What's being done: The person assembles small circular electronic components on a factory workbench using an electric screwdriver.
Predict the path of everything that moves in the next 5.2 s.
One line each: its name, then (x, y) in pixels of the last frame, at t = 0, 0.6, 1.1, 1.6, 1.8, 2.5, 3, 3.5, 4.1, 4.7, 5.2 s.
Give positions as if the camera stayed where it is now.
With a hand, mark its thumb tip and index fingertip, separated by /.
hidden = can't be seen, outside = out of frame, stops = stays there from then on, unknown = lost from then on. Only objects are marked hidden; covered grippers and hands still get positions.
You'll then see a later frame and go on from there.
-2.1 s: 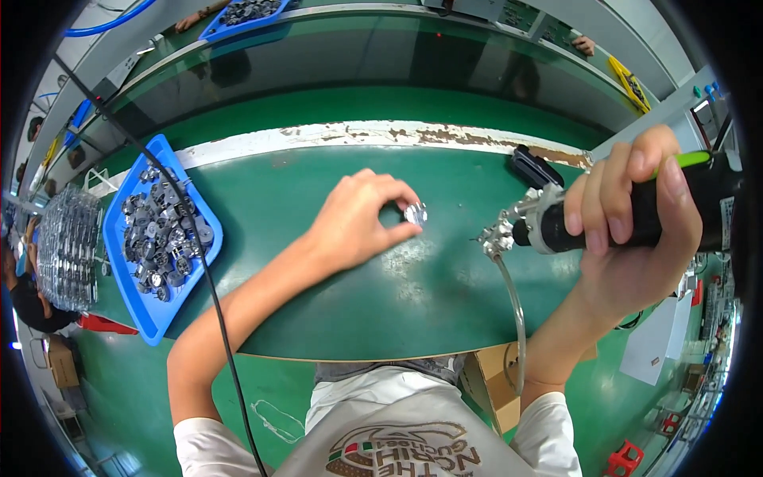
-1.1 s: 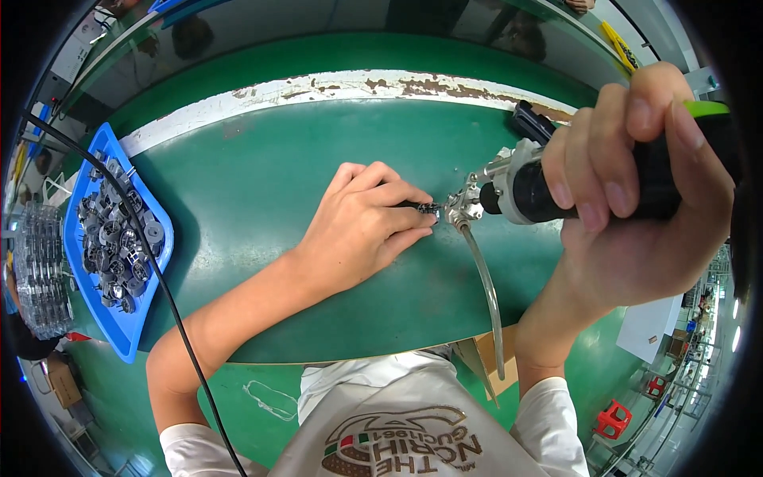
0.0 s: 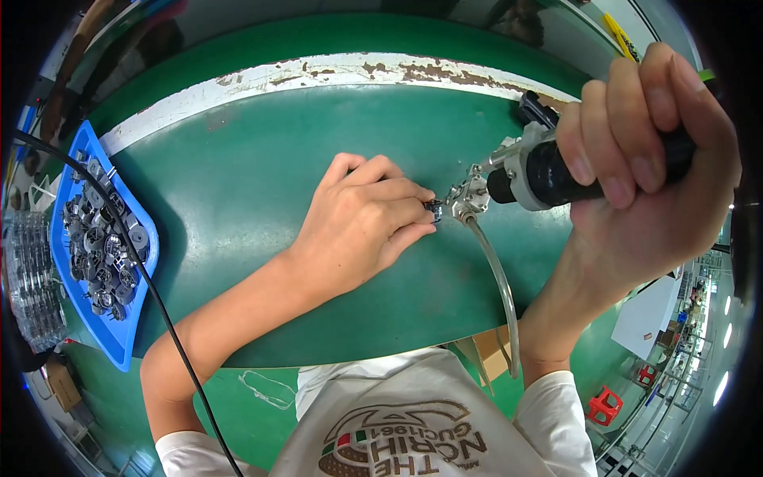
black electric screwdriver with green lever: (584, 167) (645, 192) (660, 198) (632, 174) (624, 172) (611, 157) (595, 111) (670, 151) (669, 172) (685, 191) (686, 199)
small round grey component: (432, 210) (419, 200) (425, 199) (425, 194) (426, 195) (427, 195) (426, 198) (429, 194) hidden hidden hidden
small round grey component: hidden hidden hidden hidden hidden hidden hidden hidden (139, 60) (186, 46) (226, 41)
left hand: (422, 233)/(420, 218) (416, 225)/(405, 198) (411, 219)/(432, 167) (412, 215)/(415, 198) (413, 216)/(416, 199) (414, 215)/(418, 201) (414, 218)/(416, 205) (415, 211)/(414, 201) (129, 215)/(112, 187) (193, 58)/(185, 26) (232, 52)/(221, 43)

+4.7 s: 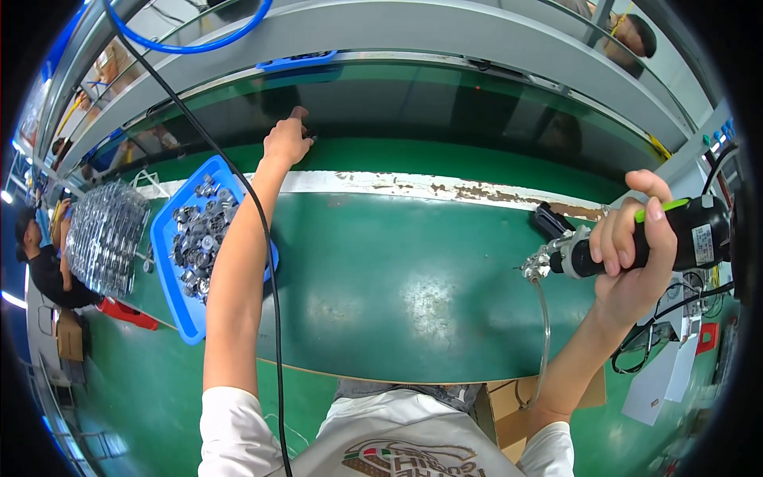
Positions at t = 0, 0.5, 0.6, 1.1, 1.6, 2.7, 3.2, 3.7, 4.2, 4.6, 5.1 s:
black electric screwdriver with green lever: (620, 244) (614, 248) (618, 248) (583, 239) (544, 239) (536, 221) (530, 225) (578, 235) (545, 231) (524, 231) (520, 230)
small round grey component: (308, 134) (339, 142) (359, 147) (454, 282) (459, 281) (462, 282) (459, 284) (449, 273) (449, 278) stops
left hand: (308, 142)/(304, 113) (340, 149)/(331, 139) (359, 158)/(350, 146) (443, 293)/(441, 275) (448, 296)/(454, 287) (450, 295)/(455, 286) (449, 298)/(449, 290) (442, 292)/(437, 265) (442, 295)/(452, 264) (444, 293)/(445, 279) (446, 294)/(447, 280)
right hand: (658, 200)/(624, 164) (649, 199)/(614, 170) (651, 199)/(618, 171) (607, 181)/(576, 199) (580, 168)/(554, 196) (561, 147)/(544, 175) (560, 158)/(541, 182) (657, 171)/(590, 109) (604, 168)/(536, 145) (584, 163)/(548, 188) (565, 151)/(537, 177)

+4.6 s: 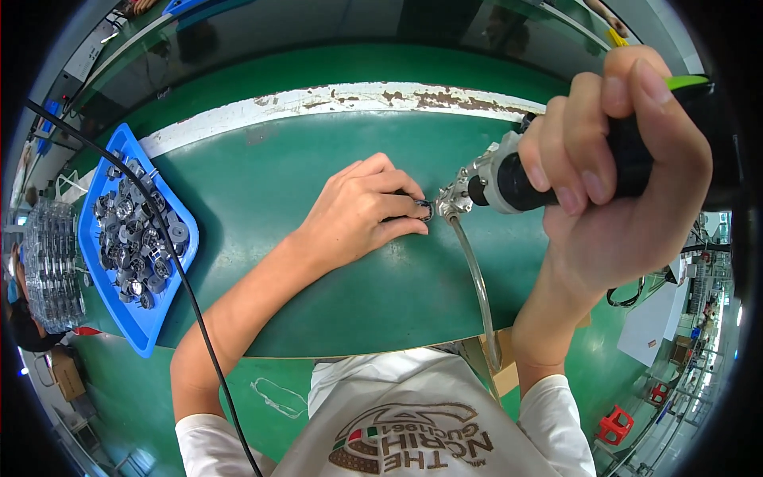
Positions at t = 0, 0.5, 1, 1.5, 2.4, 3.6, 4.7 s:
black electric screwdriver with green lever: (572, 165) (552, 158) (547, 154) (531, 136) (631, 170) (659, 172) (601, 190)
small round grey component: hidden hidden hidden (201, 89) (201, 89) (266, 59) (438, 217)
left hand: (416, 231)/(416, 213) (419, 231)/(418, 214) (421, 231)/(416, 213) (425, 233)/(417, 214) (427, 232)/(423, 215) (278, 60)/(263, 48) (432, 241)/(430, 216)
right hand: (677, 77)/(620, 98) (633, 47)/(587, 76) (627, 43)/(581, 68) (600, 14)/(547, 44) unknown

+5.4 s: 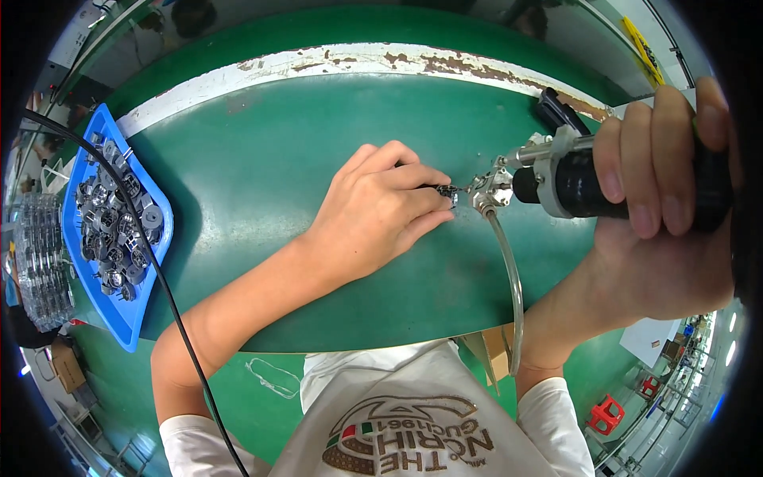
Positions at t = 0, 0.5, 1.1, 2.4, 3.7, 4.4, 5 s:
black electric screwdriver with green lever: (614, 176) (606, 173) (609, 129) (674, 178) (604, 157) (592, 133) (611, 150)
small round grey component: (446, 197) (448, 196) (439, 195) (436, 199) hidden (429, 192) (435, 196)
left hand: (439, 220)/(436, 205) (439, 218)/(437, 204) (440, 219)/(436, 206) (429, 216)/(439, 154) unknown

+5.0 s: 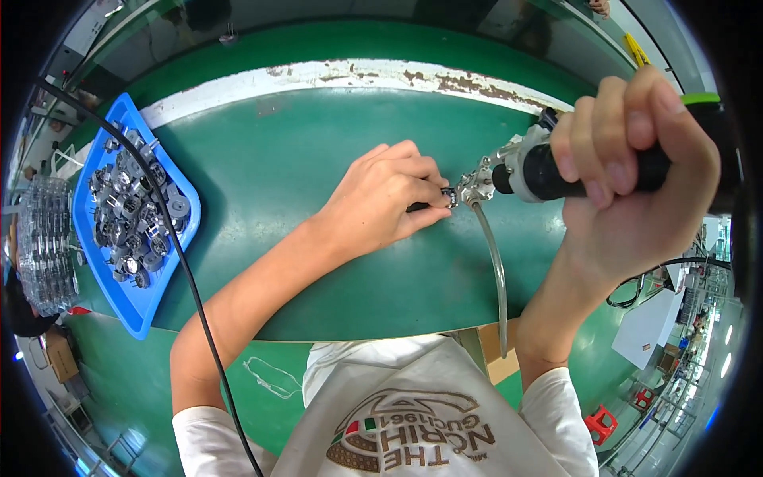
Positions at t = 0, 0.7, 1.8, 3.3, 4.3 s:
black electric screwdriver with green lever: (590, 161) (667, 189) (670, 190) (643, 203) (645, 186)
small round grey component: (447, 198) (151, 182) hidden hidden hidden
small round grey component: (229, 37) (229, 37) (274, 41) (74, 235) (74, 235)
left hand: (436, 214)/(434, 203) (158, 190)/(148, 165) (284, 54)/(274, 39) (64, 249)/(61, 245) unknown

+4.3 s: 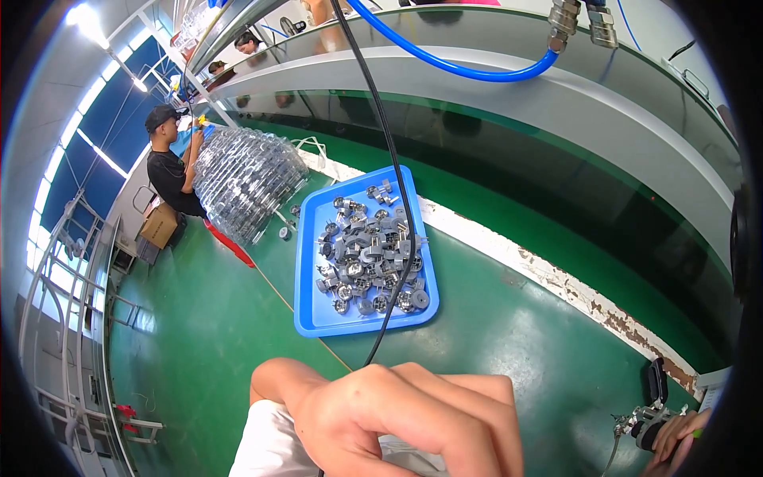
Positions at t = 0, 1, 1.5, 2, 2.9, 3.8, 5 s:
black electric screwdriver with green lever: (668, 434) (659, 448) (660, 458) (670, 436) (661, 447) (657, 463) hidden
left hand: outside outside (321, 351)/(333, 357) (439, 287)/(431, 248) (396, 263)/(383, 214) (381, 149)/(372, 132) (482, 239)/(478, 221)

